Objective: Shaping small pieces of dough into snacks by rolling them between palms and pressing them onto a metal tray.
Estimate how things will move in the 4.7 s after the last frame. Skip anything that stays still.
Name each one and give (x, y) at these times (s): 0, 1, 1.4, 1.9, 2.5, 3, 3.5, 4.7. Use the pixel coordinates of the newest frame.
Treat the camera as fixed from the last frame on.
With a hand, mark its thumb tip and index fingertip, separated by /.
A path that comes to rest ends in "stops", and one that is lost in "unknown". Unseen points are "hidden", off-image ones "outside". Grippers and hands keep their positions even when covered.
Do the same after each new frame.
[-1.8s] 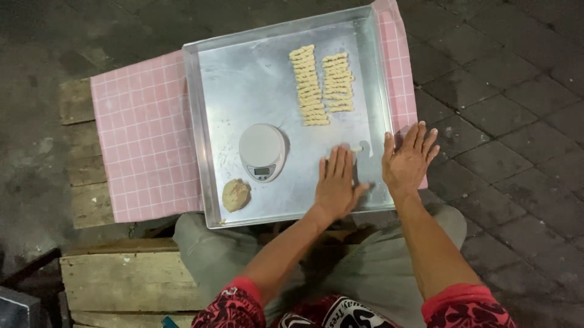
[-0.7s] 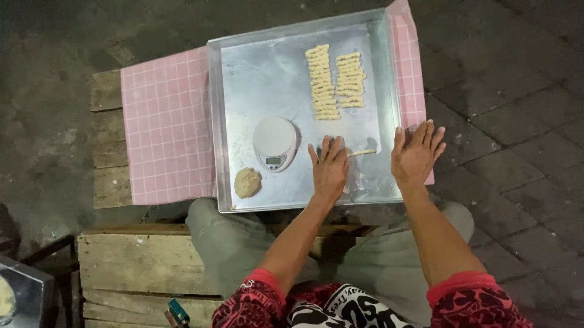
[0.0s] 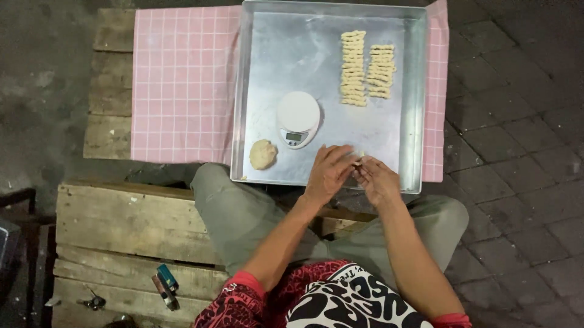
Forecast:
thin dough strip (twist): (358, 160) (336, 160) (338, 159) (334, 159) stops
left hand: (355, 168)/(356, 158) (332, 161)/(330, 153) (333, 157)/(334, 160) (329, 159)/(330, 156) (328, 158)/(321, 152) stops
right hand: (363, 159)/(364, 159) (335, 166)/(338, 160) (337, 166)/(340, 159) (338, 159)/(340, 157) (331, 161)/(337, 156) stops

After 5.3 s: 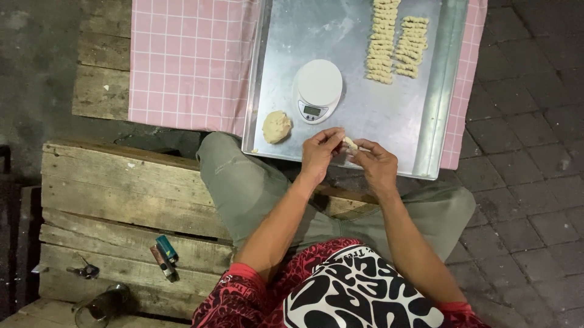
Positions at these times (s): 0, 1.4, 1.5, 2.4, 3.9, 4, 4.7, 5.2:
thin dough strip (twist): (349, 144) (405, 81) stops
left hand: (342, 134)/(341, 130) (346, 144)/(345, 136) (345, 144)/(345, 136) (346, 145)/(346, 138) (379, 172)/(364, 142) (379, 172)/(363, 142) (380, 170)/(362, 141) (370, 159)/(349, 128)
right hand: (353, 151)/(357, 141) (412, 108)/(421, 94) (410, 107)/(419, 93) (402, 84)/(405, 80) (387, 143)/(392, 135) stops

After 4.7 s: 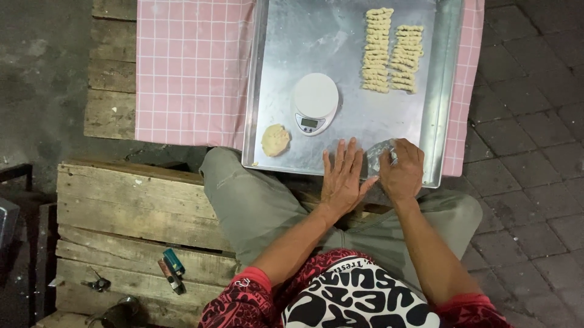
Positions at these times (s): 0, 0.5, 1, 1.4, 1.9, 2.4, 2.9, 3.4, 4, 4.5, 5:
left hand: (380, 177)/(361, 149) (369, 166)/(347, 137) (364, 161)/(339, 136) (365, 161)/(340, 137) (364, 160)/(340, 136) (364, 160)/(340, 135) (359, 158)/(358, 142) (359, 157)/(354, 146) stops
right hand: (387, 149)/(392, 143) (387, 149)/(392, 143) (388, 149)/(392, 144) (388, 149)/(393, 144) (388, 150)/(392, 144) (373, 149)/(389, 141) (359, 151)/(380, 130) (354, 153)/(387, 129) stops

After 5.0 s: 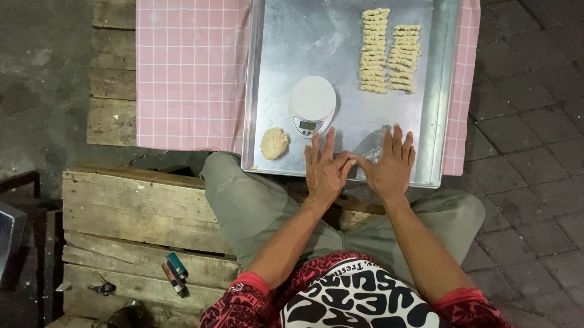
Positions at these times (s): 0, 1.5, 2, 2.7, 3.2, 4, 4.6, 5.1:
large dough lump: (275, 143) (275, 143) (277, 144) (323, 156) (311, 147) (288, 141) stops
small dough piece: hidden hidden hidden hidden (367, 148) (347, 160) stops
left hand: (357, 159)/(350, 148) (293, 145)/(275, 123) (284, 147)/(277, 129) (335, 159)/(331, 142) (319, 152)/(315, 140) (339, 159)/(344, 156) (285, 139)/(284, 133) (347, 155)/(347, 151)
right hand: (352, 157)/(388, 132) (364, 152)/(384, 136) (366, 152)/(382, 137) (333, 157)/(342, 146) (366, 148)/(371, 143) (345, 161)/(348, 155) (350, 161)/(354, 152) (350, 161)/(354, 151)

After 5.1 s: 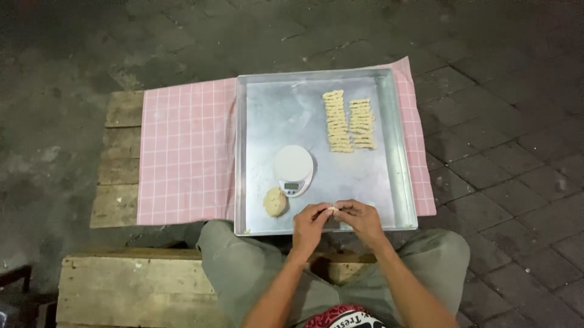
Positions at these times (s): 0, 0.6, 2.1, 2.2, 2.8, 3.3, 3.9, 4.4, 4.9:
small dough piece: (332, 210) (332, 212) (331, 211) (329, 210) (332, 212) (329, 209) (330, 209) (330, 210) (293, 170)
left hand: (330, 209)/(329, 206) (332, 206)/(333, 208) (333, 207)/(332, 208) (332, 207)/(331, 207) (329, 208)/(331, 211) (327, 209)/(327, 207) (328, 209)/(327, 203) (331, 205)/(331, 207) (298, 172)/(296, 168)

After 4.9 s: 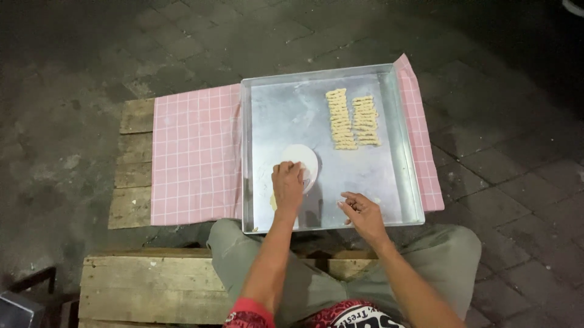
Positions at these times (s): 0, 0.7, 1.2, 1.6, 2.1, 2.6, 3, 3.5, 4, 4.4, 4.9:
small dough piece: (299, 168) (335, 213) (341, 207) (320, 230) (337, 213) (352, 199) (353, 188) hidden hidden hidden hidden
left hand: (304, 170)/(302, 165) (333, 207)/(334, 204) (348, 214)/(349, 205) (343, 200)/(345, 196) (337, 204)/(342, 192) (355, 199)/(354, 194) (359, 191)/(356, 186) (396, 151)/(383, 124) (392, 189)/(378, 163) (402, 169)/(391, 139) (410, 160)/(401, 131)
right hand: (340, 203)/(343, 192) (334, 216)/(336, 207) (336, 213)/(330, 177) (321, 227)/(315, 188) (342, 199)/(343, 167) (409, 159)/(438, 146) (413, 164)/(434, 159) stops

